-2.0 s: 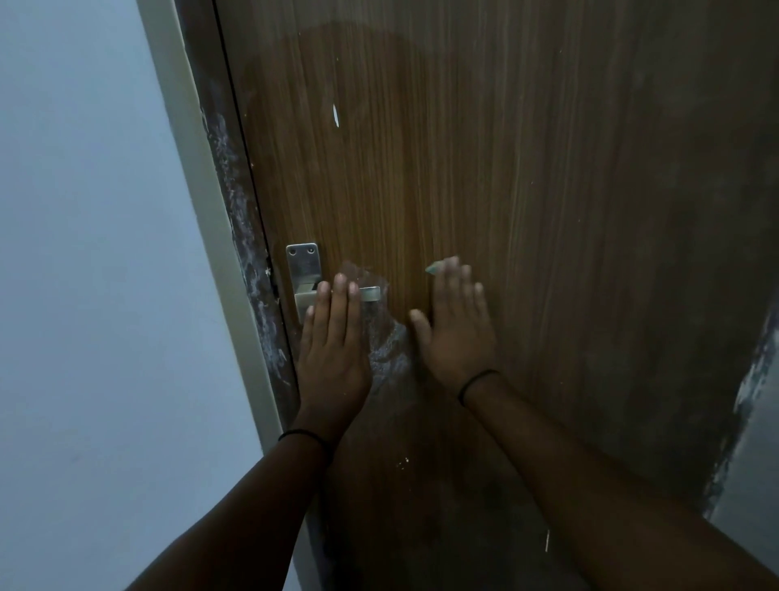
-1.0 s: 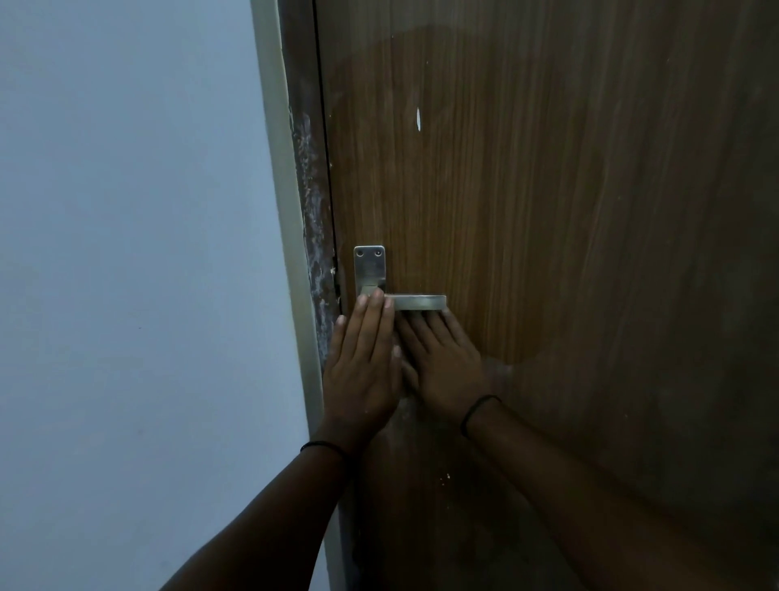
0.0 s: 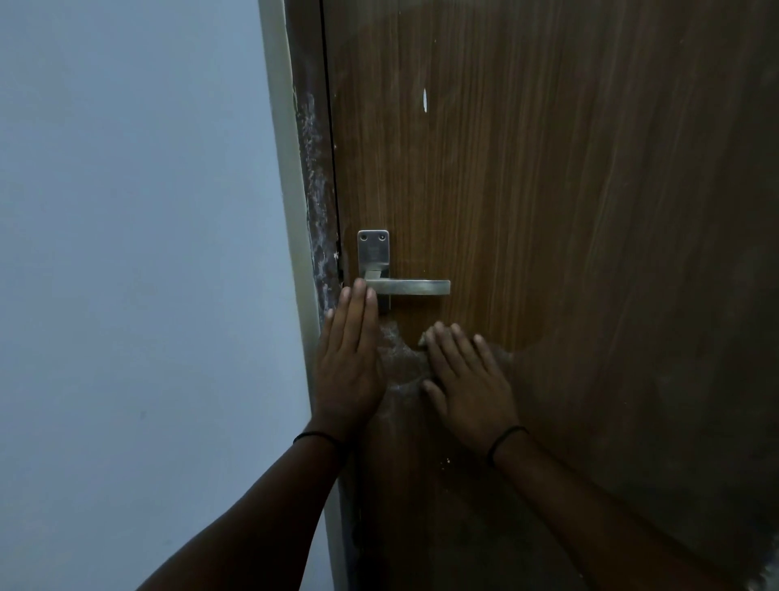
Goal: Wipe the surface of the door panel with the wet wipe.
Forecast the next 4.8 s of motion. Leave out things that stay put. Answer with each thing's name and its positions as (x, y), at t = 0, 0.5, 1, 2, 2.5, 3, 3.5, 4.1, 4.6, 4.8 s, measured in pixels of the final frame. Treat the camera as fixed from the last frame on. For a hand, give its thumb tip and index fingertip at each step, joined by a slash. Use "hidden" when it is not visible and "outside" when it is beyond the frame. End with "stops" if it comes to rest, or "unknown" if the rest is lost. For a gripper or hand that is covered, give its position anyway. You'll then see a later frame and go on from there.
pale green wet wipe: (424, 340) (449, 315) (472, 306) (482, 340) (462, 350) (456, 361) (460, 345) (446, 370) (409, 374) (425, 367)
left hand: (377, 340)/(364, 290) (393, 373)/(381, 331) (418, 388)/(402, 347) (430, 392)/(420, 348) (420, 400)/(405, 361) (379, 394)/(373, 393) (394, 401)/(390, 404) (393, 405)/(395, 416) (376, 401)/(379, 403) (374, 395)/(378, 402)
right hand: (428, 379)/(436, 333) (446, 354)/(463, 310) (454, 346)/(484, 306) (473, 382)/(497, 339) (463, 388)/(478, 344) (456, 402)/(468, 360) (451, 383)/(475, 343) (445, 412)/(462, 368) (413, 417)/(422, 370) (431, 406)/(438, 362)

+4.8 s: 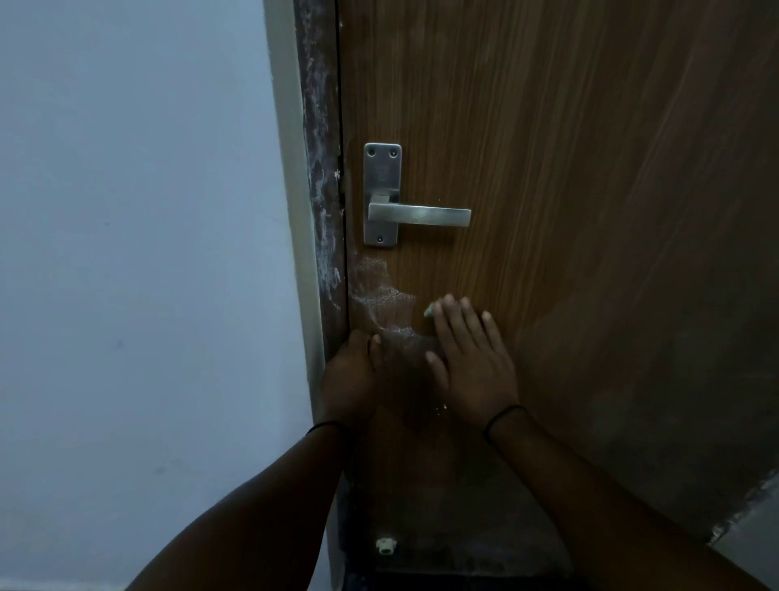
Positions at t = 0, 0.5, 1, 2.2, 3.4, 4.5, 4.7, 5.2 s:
pale green wet wipe: (430, 311) (420, 299) (449, 307) (451, 287) (362, 323) (483, 340) (433, 350) (448, 359)
left hand: (374, 337)/(377, 345) (359, 336)/(362, 349) (367, 346)/(366, 356) (374, 338)/(377, 344) (363, 365)/(364, 374) (395, 360)/(395, 370) (394, 364)/(395, 374) (404, 363)/(403, 366)
right hand: (433, 352)/(444, 307) (422, 340)/(435, 295) (443, 351)/(461, 305) (448, 291)/(452, 273) (367, 334)/(375, 330) (490, 344)/(494, 342) (442, 354)/(444, 351) (456, 361)/(456, 359)

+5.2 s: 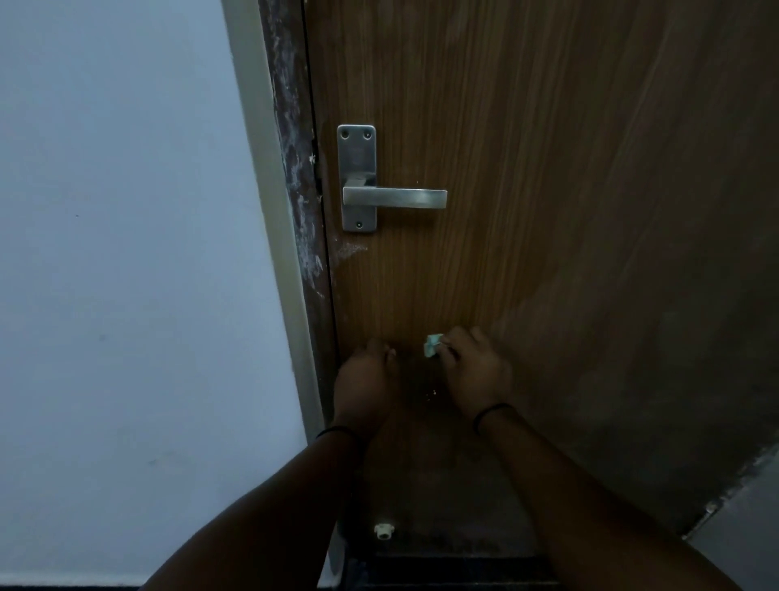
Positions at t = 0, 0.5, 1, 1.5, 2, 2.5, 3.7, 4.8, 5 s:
pale green wet wipe: (435, 345) (522, 292) (361, 248) (320, 256) (308, 281) (303, 261) (297, 209) (276, 78) (278, 104)
left hand: (391, 350)/(390, 353) (428, 332)/(427, 334) (362, 336)/(359, 339) (356, 353)/(335, 318) (369, 372)/(318, 333) (372, 361)/(323, 322) (342, 301)/(290, 248) (338, 253)/(276, 184) (341, 228)/(275, 162)
right hand: (443, 346)/(443, 344) (532, 294)/(534, 293) (370, 246)/(369, 243) (334, 258)/(333, 253) (325, 293)/(319, 282) (316, 271)/(316, 261) (317, 199)/(317, 203) (297, 63)/(298, 65) (305, 101)/(298, 103)

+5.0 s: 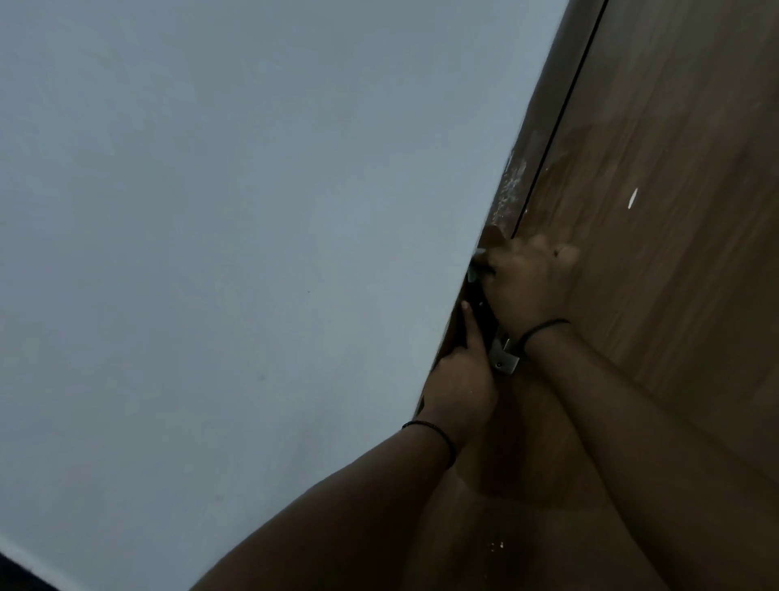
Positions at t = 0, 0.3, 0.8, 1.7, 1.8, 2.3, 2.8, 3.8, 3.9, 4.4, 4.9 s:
pale green wet wipe: (477, 263) (495, 214) (503, 187) (531, 121) (524, 139) (512, 174) (522, 274) (583, 175) (610, 161) (579, 173) (566, 202)
left hand: (485, 363)/(458, 300) (496, 346)/(467, 279) (490, 325)/(469, 261) (496, 320)/(473, 246) (498, 323)/(472, 247) (502, 311)/(477, 242) (496, 336)/(464, 279) (534, 293)/(530, 265) (519, 292)/(518, 268) (512, 302)/(511, 286) (512, 299)/(510, 283)
right hand: (500, 269)/(491, 267) (519, 219)/(508, 215) (527, 199)/(513, 190) (558, 124)/(540, 133) (542, 147)/(532, 155) (518, 197)/(517, 197) (529, 274)/(527, 282) (606, 169)/(598, 170) (633, 160)/(624, 162) (590, 176)/(590, 177) (569, 204)/(570, 206)

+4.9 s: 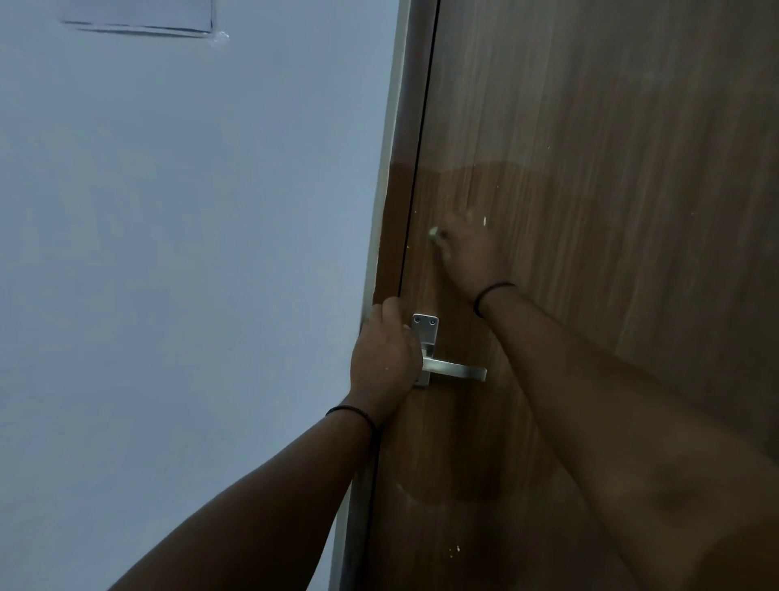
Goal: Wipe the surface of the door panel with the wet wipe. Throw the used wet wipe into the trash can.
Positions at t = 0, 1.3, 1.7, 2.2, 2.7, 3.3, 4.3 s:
pale green wet wipe: (435, 235) (436, 495) (482, 473) (550, 388) (623, 347) outside hidden
left hand: (405, 322)/(402, 308) (428, 496)/(427, 479) (467, 479)/(468, 462) (530, 381)/(544, 386) (616, 338)/(621, 338) outside outside
right hand: (437, 237)/(439, 237) (440, 499)/(449, 481) (485, 476)/(491, 469) (562, 390)/(547, 384) (644, 337)/(639, 337) outside unknown

